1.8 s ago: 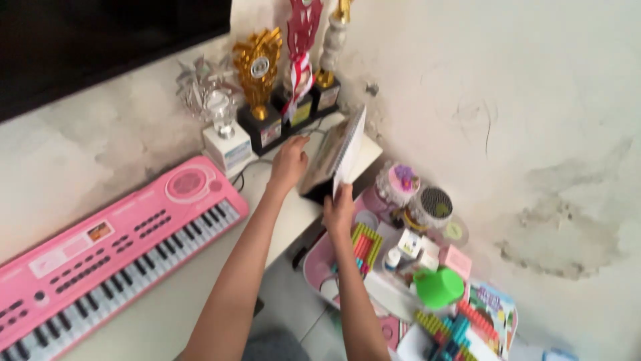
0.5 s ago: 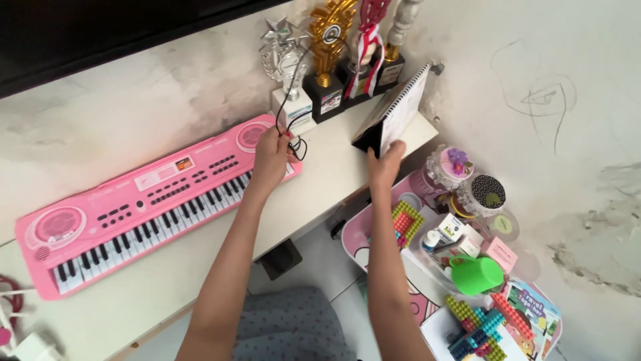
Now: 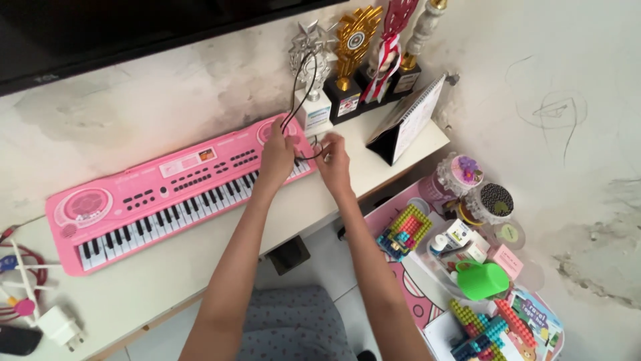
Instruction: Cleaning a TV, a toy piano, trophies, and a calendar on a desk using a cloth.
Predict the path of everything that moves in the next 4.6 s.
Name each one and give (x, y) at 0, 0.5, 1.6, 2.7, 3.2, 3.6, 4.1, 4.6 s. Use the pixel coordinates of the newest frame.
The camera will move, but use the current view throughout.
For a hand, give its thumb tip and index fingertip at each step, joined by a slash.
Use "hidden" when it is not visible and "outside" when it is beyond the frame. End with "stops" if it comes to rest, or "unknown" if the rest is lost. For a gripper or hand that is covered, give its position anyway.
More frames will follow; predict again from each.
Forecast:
thin black cable: (299, 130) (308, 152) (319, 116) (277, 111) (273, 108) (274, 105) (269, 107) (264, 102)
small white wiping cloth: hidden hidden (338, 161) (326, 143) (324, 150) (329, 156) (326, 155) hidden
left hand: (288, 136)/(285, 121) (293, 151)/(306, 147) (274, 123)/(258, 130) (283, 120)/(263, 121) (276, 115)/(257, 120) stops
right hand: (313, 151)/(322, 139) (306, 156)/(306, 138) (330, 126)/(329, 131) (300, 129)/(297, 127) (304, 126)/(298, 127) (315, 132)/(315, 127) (309, 129)/(305, 122) (307, 116)/(317, 118)

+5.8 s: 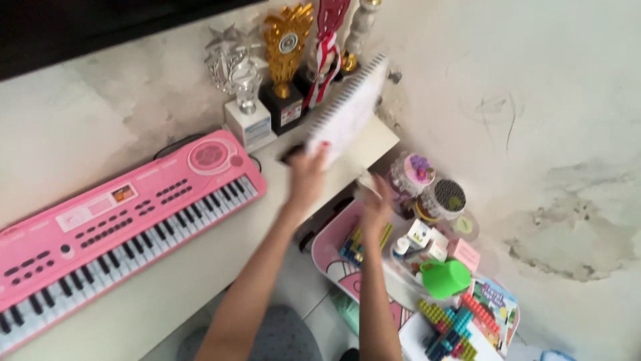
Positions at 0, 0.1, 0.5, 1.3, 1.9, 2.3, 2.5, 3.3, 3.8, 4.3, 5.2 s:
spiral-bound desk calendar: (345, 112) (300, 124) (211, 164) (198, 160) (202, 163) (202, 170) (201, 171) (194, 176) (193, 169) (190, 178) (326, 127)
small white wiping cloth: (366, 182) (312, 174) (302, 151) (285, 140) (338, 100) (378, 113) (387, 126) (391, 130) (353, 99) (335, 117) (315, 181)
left hand: (320, 157)/(320, 146) (279, 168)/(281, 150) (178, 203)/(175, 191) (163, 204)/(154, 189) (167, 207)/(161, 195) (165, 213)/(160, 203) (166, 214)/(160, 202) (160, 219)/(154, 205) (157, 215)/(156, 205) (157, 226)/(153, 214) (298, 146)/(300, 136)
right hand: (367, 190)/(374, 175) (322, 190)/(316, 169) (308, 169)/(299, 150) (298, 150)/(286, 133) (336, 116)/(337, 101) (364, 128)/(365, 115) (365, 124)/(378, 117) (365, 129)/(383, 129) (341, 117)/(347, 94) (330, 132)/(338, 114) (336, 183)/(343, 166)

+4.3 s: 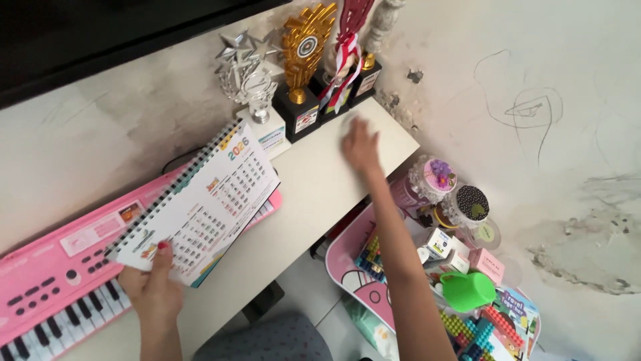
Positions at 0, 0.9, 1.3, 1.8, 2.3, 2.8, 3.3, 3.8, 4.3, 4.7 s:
spiral-bound desk calendar: (199, 206) (359, 148) (376, 146) (394, 125) (400, 136) stops
silver star trophy with white base: (254, 98) (254, 98) (254, 98) (254, 98) (277, 118) (272, 130) (309, 193) (344, 255) (339, 268) (334, 280)
small white wiping cloth: (352, 119) (331, 191) (319, 230) (309, 224) (299, 219) (311, 258) (325, 234) (342, 206) (294, 193) (292, 203)
left hand: (164, 248)/(160, 234) (315, 158)/(316, 146) (340, 150)/(345, 145) (366, 129)/(371, 125) (274, 133)/(249, 110) (287, 143)/(259, 113) (304, 187)/(281, 145) (326, 219)/(303, 178) (314, 209)/(299, 192) (307, 208)/(296, 193)
right hand: (346, 136)/(354, 116) (352, 192)/(360, 175) (305, 260)/(303, 241) (302, 258)/(313, 232) (307, 245)/(295, 226) (324, 266)/(312, 254) (320, 144)/(317, 136) (340, 217)/(340, 198) (298, 224)/(295, 197) (300, 232)/(294, 211)

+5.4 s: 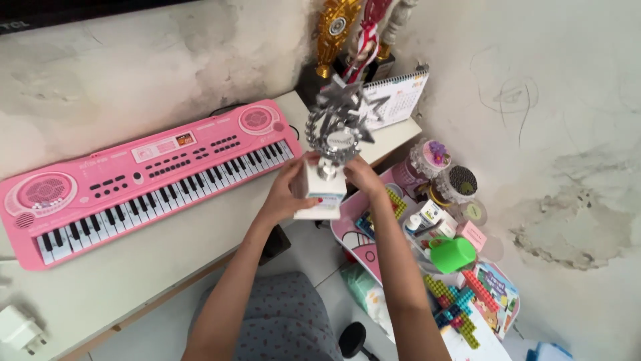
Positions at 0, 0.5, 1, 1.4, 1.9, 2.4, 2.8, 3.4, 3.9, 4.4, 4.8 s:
silver star trophy with white base: (333, 152) (336, 151) (316, 127) (314, 134) (346, 134) (336, 135) (327, 128) (317, 136) (307, 124) (303, 130) (299, 131)
small white wiping cloth: hidden hidden hidden hidden (338, 197) (327, 198) (311, 206) (317, 199) (322, 192) (340, 172) (329, 178)
left hand: (318, 201)/(305, 156) (320, 199)/(307, 146) (313, 178)/(299, 140) (307, 185)/(296, 142) (344, 184)/(319, 146) (338, 176)/(310, 148) (330, 173)/(303, 143) (333, 189)/(308, 134) (324, 174)/(299, 140) (318, 181)/(295, 144) (314, 179)/(292, 146)
right hand: (343, 160)/(337, 158) (349, 166)/(346, 175) (334, 180)/(329, 170) (342, 174)/(337, 161) (321, 214)/(330, 194) (318, 226)/(313, 203) (330, 227)/(321, 214) (367, 177)/(352, 161) (319, 212)/(309, 206) (346, 194)/(336, 183) (336, 199)/(325, 185)

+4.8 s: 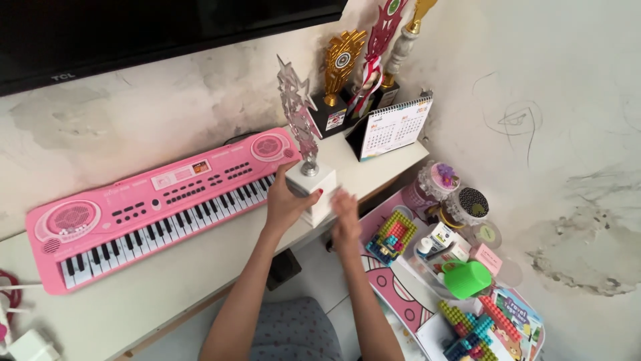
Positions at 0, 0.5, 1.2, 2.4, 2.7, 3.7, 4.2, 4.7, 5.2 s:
silver star trophy with white base: (306, 148) (307, 152) (300, 160) (294, 178) (295, 182) (295, 174) (290, 176) (283, 166) (296, 152)
small white wiping cloth: (335, 193) (346, 192) (338, 195) (335, 212) (335, 215) (330, 225) (325, 227) (324, 208) (321, 203)
left hand: (320, 193)/(299, 162) (320, 197)/(300, 166) (310, 203)/(294, 171) (282, 213)/(279, 186) (281, 221)/(279, 195) (284, 213)/(287, 181) (279, 212)/(275, 184) (270, 201)/(281, 174) (296, 197)/(277, 158)
right hand: (343, 213)/(332, 199) (347, 218)/(340, 199) (350, 214)/(344, 196) (335, 233)/(327, 228) (335, 232)/(327, 229) (325, 246)/(319, 246) (327, 248)/(321, 250) (327, 208)/(317, 200) (326, 227)/(321, 207)

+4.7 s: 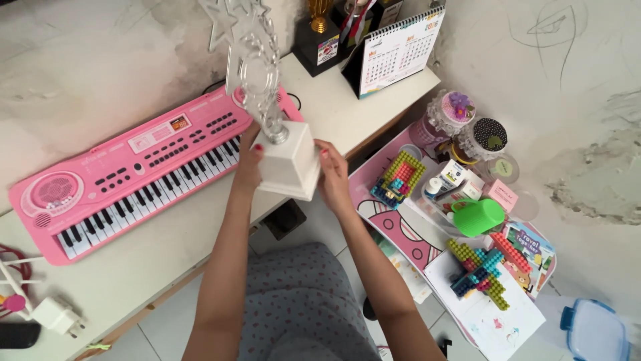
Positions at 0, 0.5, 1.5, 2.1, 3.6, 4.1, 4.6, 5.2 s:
silver star trophy with white base: (268, 108) (279, 90) (276, 82) (357, 70) (285, 25) (286, 23) (284, 23) (276, 37)
small white wiping cloth: (320, 152) (314, 148) (307, 176) hidden hidden hidden hidden (412, 79)
left hand: (258, 150)/(270, 117) (285, 144)/(259, 98) (305, 121)/(250, 94) (318, 115)/(308, 73) (303, 59)/(274, 22) (303, 61)/(273, 20) (302, 62)/(269, 19) (367, 88)/(356, 69)
right hand: (324, 153)/(312, 144) (321, 174)/(314, 153) (319, 179)/(309, 166) (327, 126)/(356, 85) (308, 56)/(309, 37) (330, 34)/(346, 20) (317, 36)/(346, 8) (427, 52)/(437, 43)

